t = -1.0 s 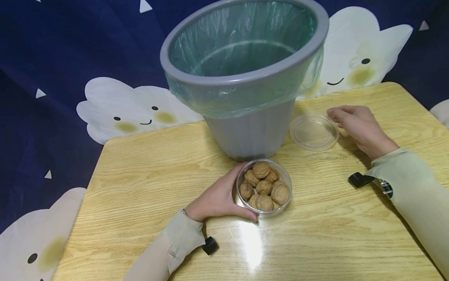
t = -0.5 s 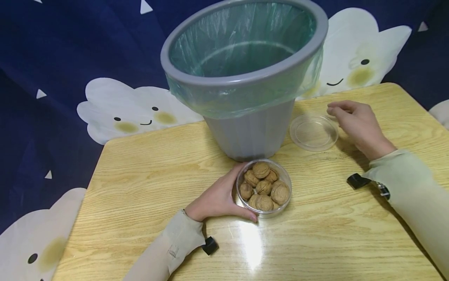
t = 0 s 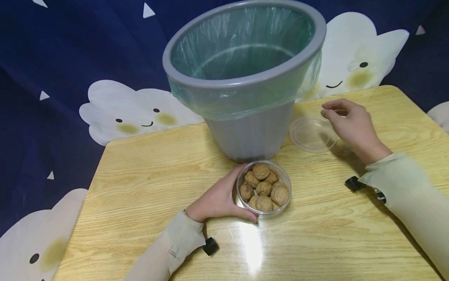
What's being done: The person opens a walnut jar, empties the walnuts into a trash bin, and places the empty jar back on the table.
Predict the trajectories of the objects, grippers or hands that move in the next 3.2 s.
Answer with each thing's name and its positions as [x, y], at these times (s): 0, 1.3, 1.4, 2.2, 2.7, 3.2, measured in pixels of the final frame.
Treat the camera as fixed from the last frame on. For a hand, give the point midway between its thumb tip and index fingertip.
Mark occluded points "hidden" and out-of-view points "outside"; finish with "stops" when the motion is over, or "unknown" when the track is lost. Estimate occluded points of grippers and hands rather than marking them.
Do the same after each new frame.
right hand: [324, 107] [313, 111] [311, 112] [334, 70] [372, 5] outside

